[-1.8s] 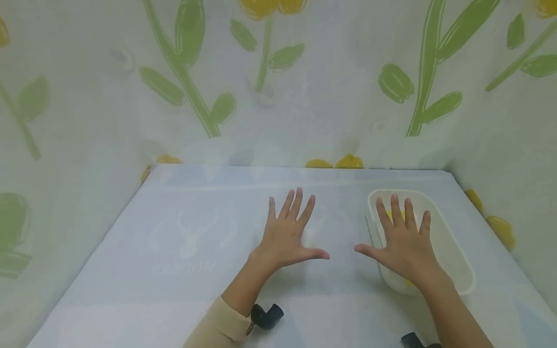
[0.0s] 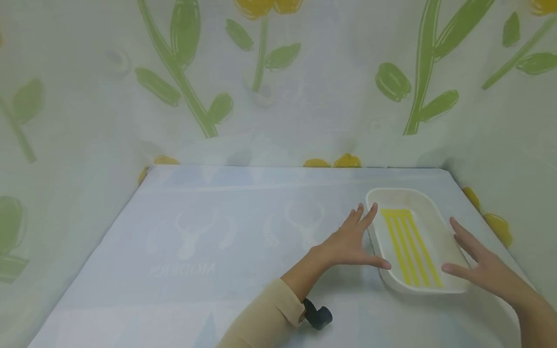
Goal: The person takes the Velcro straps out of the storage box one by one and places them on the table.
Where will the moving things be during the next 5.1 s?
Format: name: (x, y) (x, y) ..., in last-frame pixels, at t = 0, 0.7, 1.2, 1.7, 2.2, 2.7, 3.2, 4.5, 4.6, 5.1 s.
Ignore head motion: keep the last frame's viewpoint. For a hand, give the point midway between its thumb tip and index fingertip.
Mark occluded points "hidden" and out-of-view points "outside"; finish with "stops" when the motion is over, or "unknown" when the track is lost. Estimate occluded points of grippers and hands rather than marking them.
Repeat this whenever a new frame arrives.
white plastic storage box: (418, 241) (417, 241) (416, 241) (405, 240) (395, 239) (382, 239) (370, 239) (339, 240) (337, 240) (328, 242)
left hand: (382, 235) (386, 239) (383, 239) (373, 239) (361, 238) (348, 238) (336, 239) (305, 243) (303, 243) (293, 245)
right hand: (449, 242) (450, 248) (449, 254) (438, 251) (426, 248) (412, 245) (399, 246) (368, 247) (365, 247) (356, 248)

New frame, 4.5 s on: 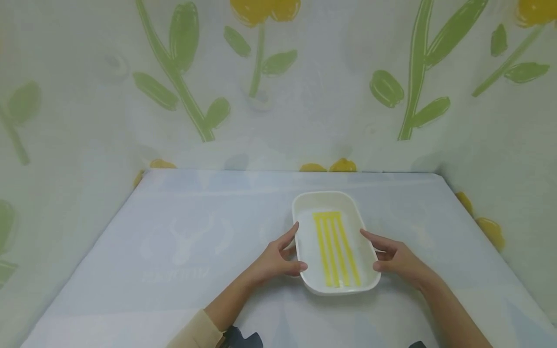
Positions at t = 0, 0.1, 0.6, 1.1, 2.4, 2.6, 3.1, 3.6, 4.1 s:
white plastic storage box: (335, 243) (333, 243) (324, 244) (318, 245) (310, 248) stops
left hand: (302, 246) (299, 246) (290, 248) (283, 249) (276, 252) (275, 252) (269, 241) (276, 216) (304, 209)
right hand: (364, 250) (361, 249) (352, 251) (347, 252) (341, 256) stops

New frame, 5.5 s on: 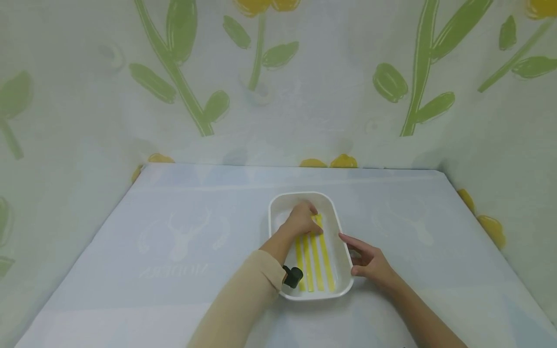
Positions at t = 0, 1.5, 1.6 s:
yellow Velcro strap: (326, 251) (328, 229) (326, 224)
left hand: (318, 224) (325, 195) (323, 192)

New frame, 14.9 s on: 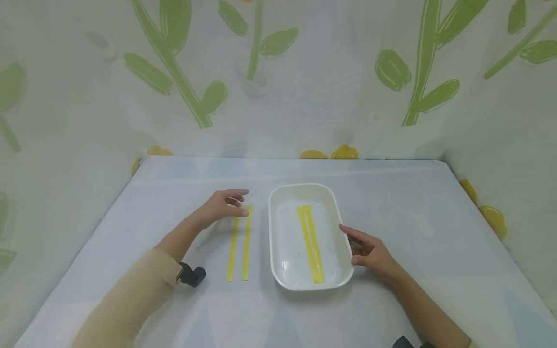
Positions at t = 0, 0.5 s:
left hand: (246, 203) (267, 189)

